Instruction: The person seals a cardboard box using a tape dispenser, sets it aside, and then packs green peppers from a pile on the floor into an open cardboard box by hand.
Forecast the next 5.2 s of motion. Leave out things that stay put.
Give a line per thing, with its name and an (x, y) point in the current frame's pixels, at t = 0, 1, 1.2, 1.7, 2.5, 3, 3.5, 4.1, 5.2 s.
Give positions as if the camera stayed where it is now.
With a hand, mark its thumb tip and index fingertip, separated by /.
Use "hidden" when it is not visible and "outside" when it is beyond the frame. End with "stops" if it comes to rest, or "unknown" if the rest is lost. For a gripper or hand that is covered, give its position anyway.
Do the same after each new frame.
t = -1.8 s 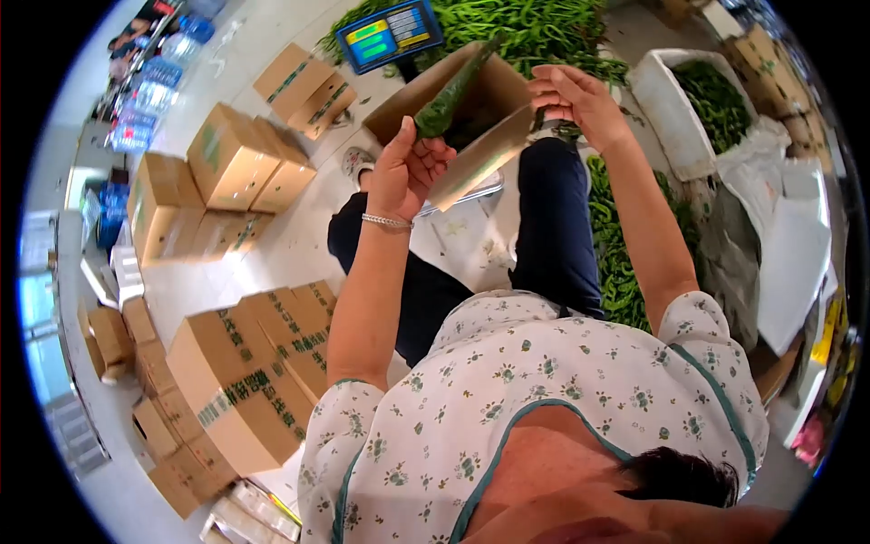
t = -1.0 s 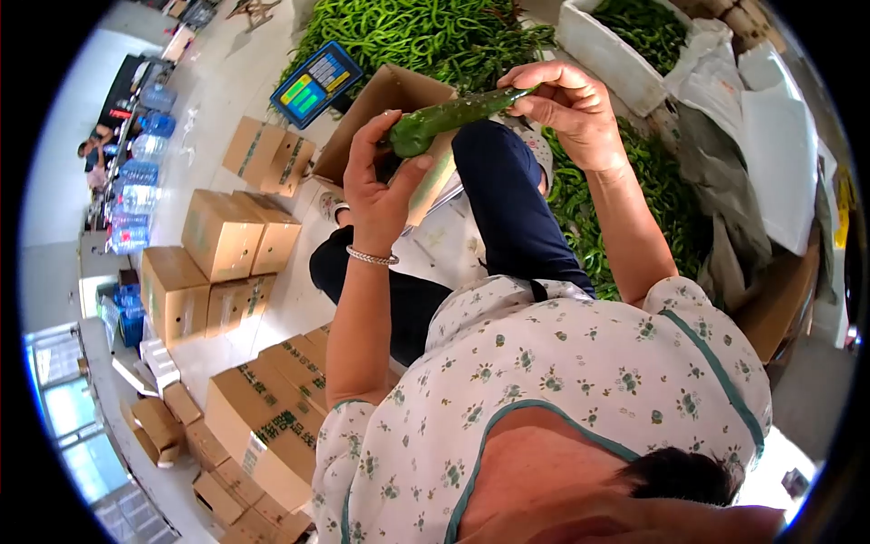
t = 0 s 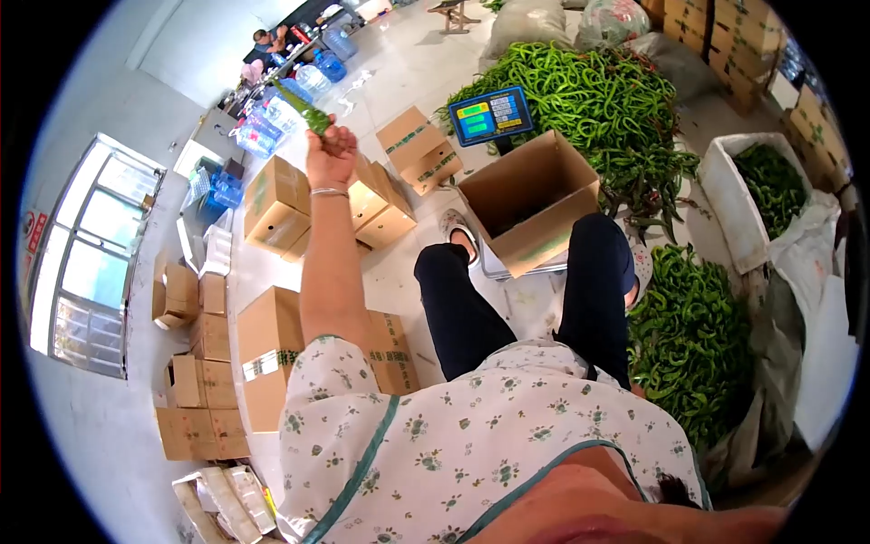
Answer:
large green pepper: (304, 109) (315, 59) (318, 49) (337, 52) (316, 54) (317, 54) (297, 75) (253, 76) (561, 119)
left hand: (304, 131)/(331, 118) (308, 77)/(323, 77) (305, 69)/(328, 69) (324, 69)/(348, 65) (309, 71)/(328, 66) (307, 79)/(327, 73) (278, 106)/(305, 98) (269, 104)/(251, 107) (536, 148)/(550, 117)
right hand: (625, 384)/(622, 384) (627, 398)/(626, 397) (623, 400)/(621, 400) (626, 400)/(624, 400) (630, 396)/(629, 395) (632, 395)/(630, 396) (631, 397)/(630, 395) (636, 396)/(638, 401) (704, 265)/(701, 256)

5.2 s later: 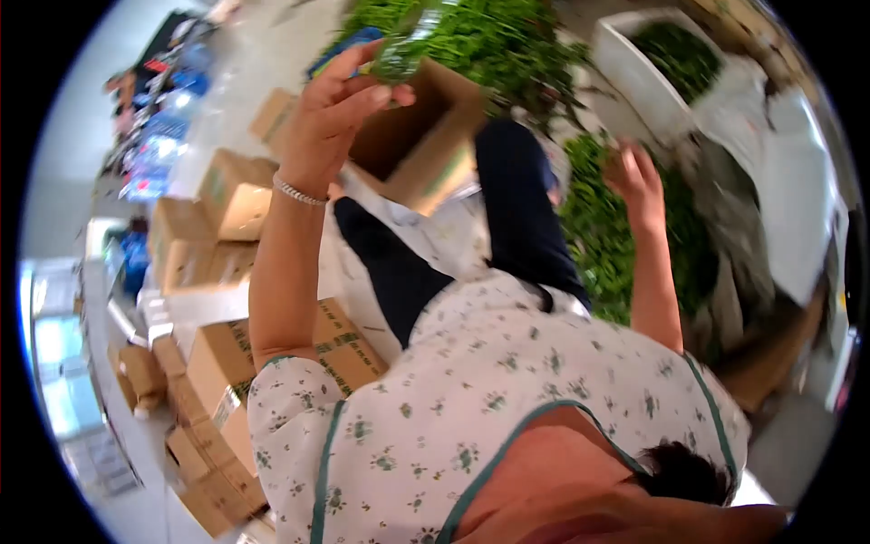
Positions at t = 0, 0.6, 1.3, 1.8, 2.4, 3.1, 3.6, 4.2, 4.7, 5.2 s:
large green pepper: (408, 44) (621, 178) (608, 198) (606, 189) (409, 48) (474, 83) (551, 117) stops
left hand: (384, 87)/(395, 45) (625, 203)/(636, 183) (615, 210)/(628, 195) (600, 206)/(614, 182) (418, 106)/(413, 95) (512, 61)/(514, 60) (599, 112)/(600, 119) (597, 117)/(585, 111) (586, 118)/(587, 109) (587, 114)/(588, 89)
right hand: (629, 154)/(621, 144) (681, 225)/(672, 217) (678, 229)/(675, 211) (671, 223)/(679, 201) (643, 202)/(639, 189) (608, 280)/(608, 284) (611, 200)/(620, 185) (600, 189)/(599, 169) (629, 214)/(641, 205) (624, 201)/(633, 187)

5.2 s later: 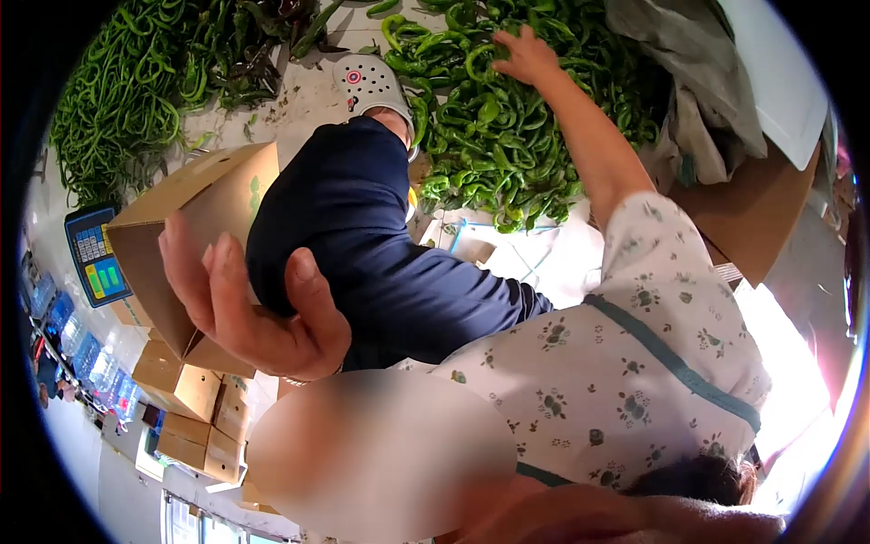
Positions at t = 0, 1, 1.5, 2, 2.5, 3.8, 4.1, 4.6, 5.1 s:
handful of green peppers: hidden hidden hidden hidden hidden (520, 92) (541, 106) (165, 338) hidden
left hand: (291, 249)/(216, 229) (234, 296)/(231, 296) (141, 319)/(134, 305) (217, 225)/(221, 222) (178, 300)/(172, 286) (288, 411)/(257, 414) (268, 423)/(240, 428) (247, 425)/(229, 434) (236, 390)/(213, 398)
right hand: (495, 66)/(497, 37) (467, 40)/(470, 25) outside (419, 109)/(424, 98) (480, 113)/(481, 105) (514, 107)/(518, 81) (525, 140)/(512, 85) (185, 340)/(138, 328) (433, 76)/(436, 37)

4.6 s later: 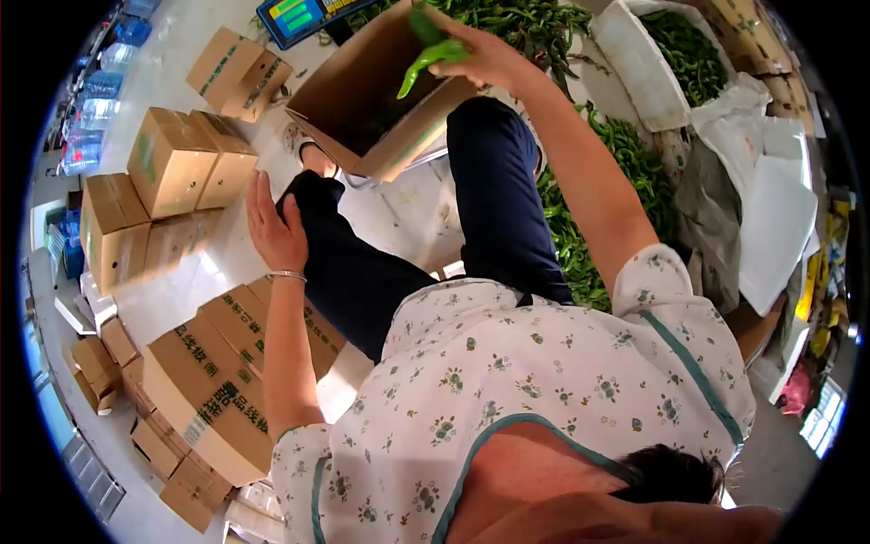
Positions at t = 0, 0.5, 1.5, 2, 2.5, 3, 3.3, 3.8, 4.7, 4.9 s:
handful of green peppers: hidden hidden hidden (593, 184) (637, 93) (435, 27) hidden hidden hidden hidden
left hand: (288, 194)/(264, 171) (333, 158)/(303, 136) (324, 138)/(291, 117) (317, 144)/(285, 121) (322, 144)/(299, 119) (324, 153)/(303, 125) (333, 152)/(308, 125) (339, 151)/(312, 123) (355, 144)/(331, 113) (355, 141)/(330, 111)
right hand: (441, 65)/(437, 19) (602, 154)/(611, 140) (570, 210)/(572, 191) (593, 194)/(604, 177) (638, 93)/(624, 83) (456, 6)/(453, 4) (587, 46)/(573, 41) (580, 177)/(592, 149) (592, 173)/(597, 159) (591, 162)/(595, 131)

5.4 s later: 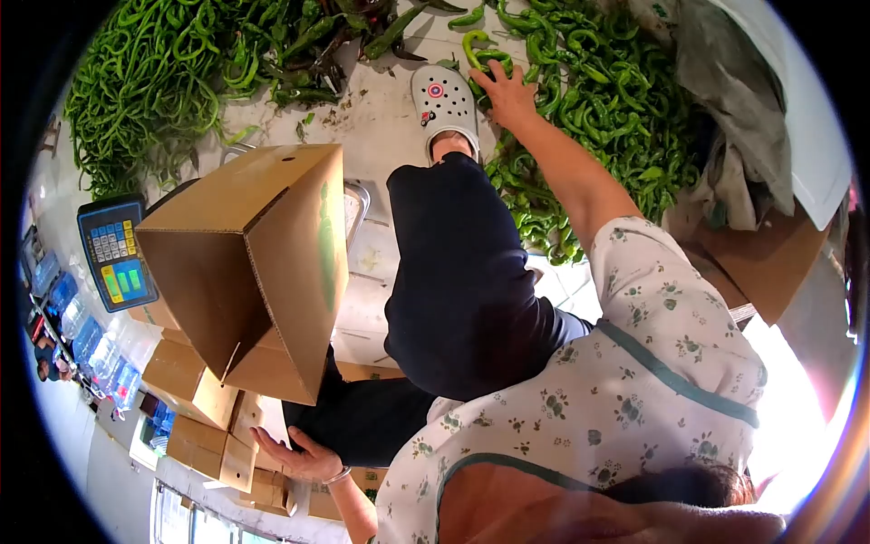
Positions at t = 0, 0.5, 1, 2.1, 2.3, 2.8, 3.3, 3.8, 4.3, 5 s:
handful of green peppers: (495, 71) (493, 71) (523, 190) hidden hidden hidden hidden hidden hidden hidden
handful of green peppers: hidden hidden hidden hidden hidden hidden hidden (492, 104) (503, 100) (286, 415)
left hand: (285, 432)/(258, 428) (286, 434)/(258, 430) (291, 439)/(265, 442) (283, 390)/(250, 393) (285, 400)/(252, 400) (282, 394)/(248, 393) (286, 398)/(252, 397) (284, 397)/(253, 394) (282, 406)/(255, 402) (223, 421)/(198, 414)
right hand: (492, 108)/(473, 73) (498, 102)/(484, 67) (563, 264)/(484, 135) (545, 121)/(551, 84) (522, 133)/(518, 85) (510, 115)/(498, 68) (503, 99)/(481, 55) (508, 109)/(483, 85) (509, 117)/(492, 91) (242, 447)/(157, 397)

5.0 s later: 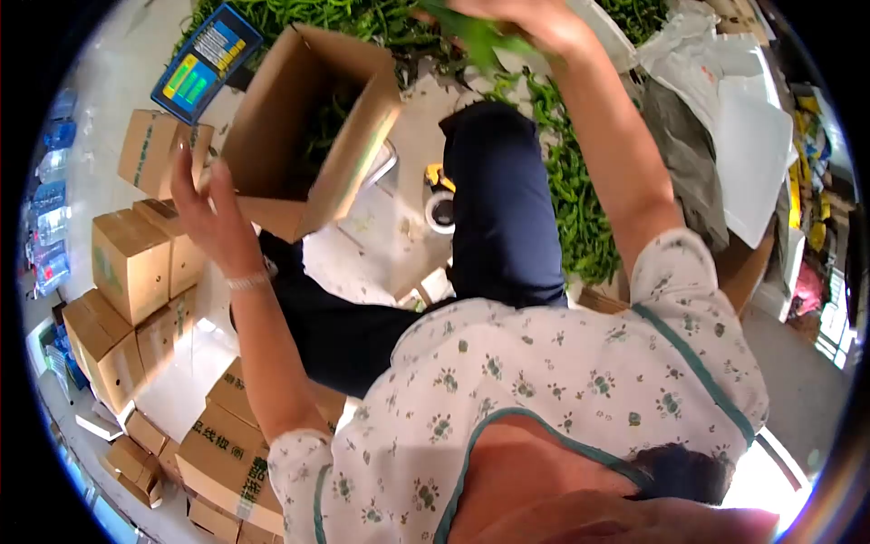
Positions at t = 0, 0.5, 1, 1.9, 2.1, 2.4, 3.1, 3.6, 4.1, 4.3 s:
handful of green peppers: hidden hidden (504, 94) (521, 107) (557, 108) (542, 97) (554, 83) (545, 89) (529, 107) (527, 110)
left hand: (215, 164)/(190, 145) (223, 258)/(203, 238) (263, 202)/(241, 184) (273, 203)/(244, 191) (271, 205)/(244, 194) (274, 205)/(247, 195) (283, 199)/(254, 192) (280, 201)/(255, 193) (281, 201)/(259, 194) (279, 204)/(258, 201)
right hand: (456, 1)/outside (487, 32)/(491, 27) (514, 104)/(518, 105) (529, 104)/(532, 93) (566, 102)/(572, 94) (544, 100)/(546, 81) (557, 91)/(560, 71) (544, 103)/(549, 84) (532, 125)/(535, 99) (532, 128)/(530, 105)

